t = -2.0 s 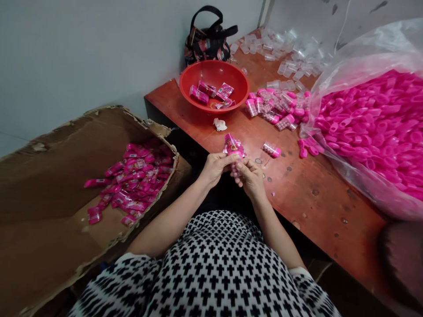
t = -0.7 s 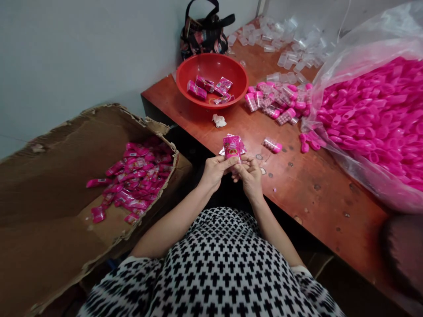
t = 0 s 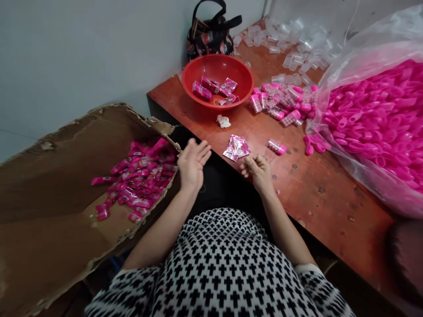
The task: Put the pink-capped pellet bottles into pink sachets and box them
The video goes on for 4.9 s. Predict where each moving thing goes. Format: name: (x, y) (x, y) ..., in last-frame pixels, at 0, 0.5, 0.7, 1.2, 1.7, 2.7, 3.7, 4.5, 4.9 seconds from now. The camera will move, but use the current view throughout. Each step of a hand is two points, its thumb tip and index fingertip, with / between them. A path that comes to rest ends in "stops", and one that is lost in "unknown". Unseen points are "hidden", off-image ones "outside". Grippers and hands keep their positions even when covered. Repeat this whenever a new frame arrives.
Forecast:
pink-capped pellet bottle: (276, 147) (276, 147) (276, 147) (276, 147) (278, 142) (241, 163) (244, 160) (240, 158) hidden
pink printed sachet: hidden (241, 146) (242, 143) (241, 154) (234, 153) (229, 148) (240, 144) (237, 149) hidden
left hand: (192, 140)/(199, 138) (239, 145)/(242, 143) (240, 145)/(244, 143) (245, 154)/(242, 156) (237, 148)/(235, 151) (228, 143)/(230, 148) (246, 151)/(243, 158) (243, 160)/(242, 162) (230, 142)/(224, 134)
right hand: (247, 157)/(246, 162) (252, 147)/(253, 150) (245, 143)/(250, 139) (254, 141)/(258, 141) (283, 145)/(285, 141) (241, 167)/(246, 168) (243, 166)/(248, 166) (243, 162)/(247, 162) (255, 158)/(255, 161)

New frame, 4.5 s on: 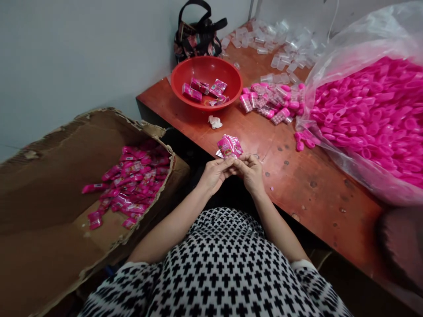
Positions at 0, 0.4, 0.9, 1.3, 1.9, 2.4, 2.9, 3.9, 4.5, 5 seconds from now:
pink-capped pellet bottle: (281, 115) (281, 115) (281, 115) (281, 115) (278, 114) (250, 160) (249, 156) (245, 161) (244, 156) (244, 166)
pink printed sachet: hidden hidden (237, 143) (233, 143) (226, 150) (226, 148) (247, 162) (244, 164) (246, 164) (230, 150)
left hand: (233, 159)/(233, 161) (220, 142)/(215, 134) (236, 149)/(237, 143) (237, 149)/(236, 151) (228, 144)/(226, 149) (224, 141)/(224, 145) (251, 170)/(250, 169) (246, 169)/(246, 174) (245, 162)/(242, 167) (226, 145)/(228, 149)
right hand: (234, 161)/(238, 160) (245, 157)/(247, 160) (245, 143)/(247, 139) (239, 144)/(241, 140) (273, 117)/(284, 118) (251, 160)/(253, 157) (262, 153)/(250, 159) (253, 160)/(241, 165) (255, 157)/(253, 158) (247, 173)/(251, 172)

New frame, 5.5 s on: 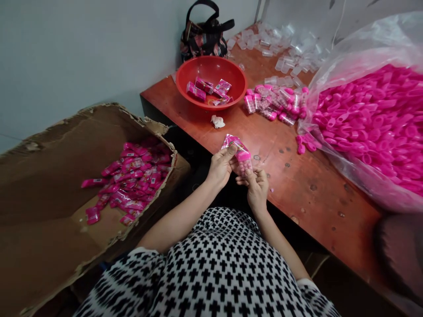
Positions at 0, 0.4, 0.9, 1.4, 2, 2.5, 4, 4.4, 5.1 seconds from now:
pink printed sachet: hidden hidden hidden hidden hidden hidden (236, 141) (231, 143) (220, 148)
left hand: (239, 146)/(238, 150) (248, 152)/(244, 156) (249, 152)/(244, 159) (248, 153)/(246, 159) (248, 158)/(245, 164) (249, 160)/(246, 166) (233, 146)/(236, 142) (234, 149)/(233, 151) (219, 139)/(217, 145)
right hand: (248, 170)/(250, 169) (248, 169)/(250, 168) (248, 166)/(249, 167) (247, 167)/(248, 168) (249, 168)/(249, 170) (245, 171)/(247, 171) (244, 145)/(248, 142) (233, 144)/(238, 140) (244, 121)/(251, 113)

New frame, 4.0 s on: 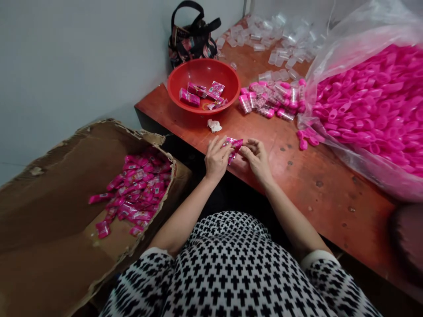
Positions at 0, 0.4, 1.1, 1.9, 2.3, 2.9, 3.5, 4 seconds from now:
pink-capped pellet bottle: hidden hidden (247, 110) (237, 163) (240, 161) stops
pink printed sachet: (235, 145) (229, 148) (219, 154) (221, 153) (224, 152) (227, 148) (234, 145) (233, 146)
left hand: (232, 150)/(234, 146) (232, 154)/(233, 156) (217, 145)/(216, 151) (222, 145)/(222, 151) (223, 145)/(223, 149) (231, 145)/(230, 149) (242, 152)/(237, 157) (244, 153)/(242, 160)
right hand: (243, 149)/(247, 144) (232, 149)/(236, 144) (241, 122)/(248, 113) (236, 167)/(240, 166) (242, 165)/(245, 165) stops

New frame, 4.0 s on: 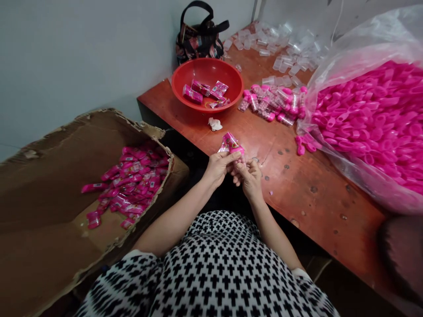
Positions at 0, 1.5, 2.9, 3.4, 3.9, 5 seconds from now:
pink-capped pellet bottle: (239, 160) (202, 149) hidden hidden hidden hidden
pink printed sachet: (231, 144) (198, 148) hidden hidden hidden hidden
pink-capped pellet bottle: (286, 119) (286, 119) (286, 119) (286, 119) (277, 127) (238, 161)
pink printed sachet: hidden hidden (238, 145) (234, 152) (224, 150) (230, 146)
left hand: (241, 152)/(239, 159) (201, 155)/(208, 159) (232, 152)/(234, 146) (236, 155)/(234, 156) (224, 146)/(224, 149) (237, 149)/(235, 152)
right hand: (238, 164)/(241, 164) (227, 163)/(230, 163) (239, 151)/(243, 147) (246, 140)/(246, 140) (276, 134)/(282, 130) (235, 165)/(242, 166)

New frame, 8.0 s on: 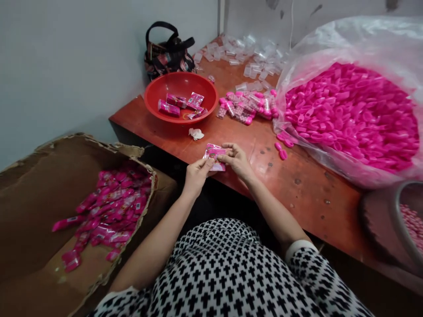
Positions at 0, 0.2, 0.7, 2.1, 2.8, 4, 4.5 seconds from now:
pink-capped pellet bottle: hidden hidden (243, 134) (214, 169) (215, 166) hidden hidden
pink printed sachet: (216, 154) (216, 160) (206, 159) (201, 156) (208, 150) hidden hidden
right hand: (217, 157)/(222, 148) (222, 149)/(224, 147) (250, 131)/(240, 129) (215, 176)/(220, 176) (216, 172)/(220, 173) (207, 173)/(212, 175) (222, 162)/(225, 166)

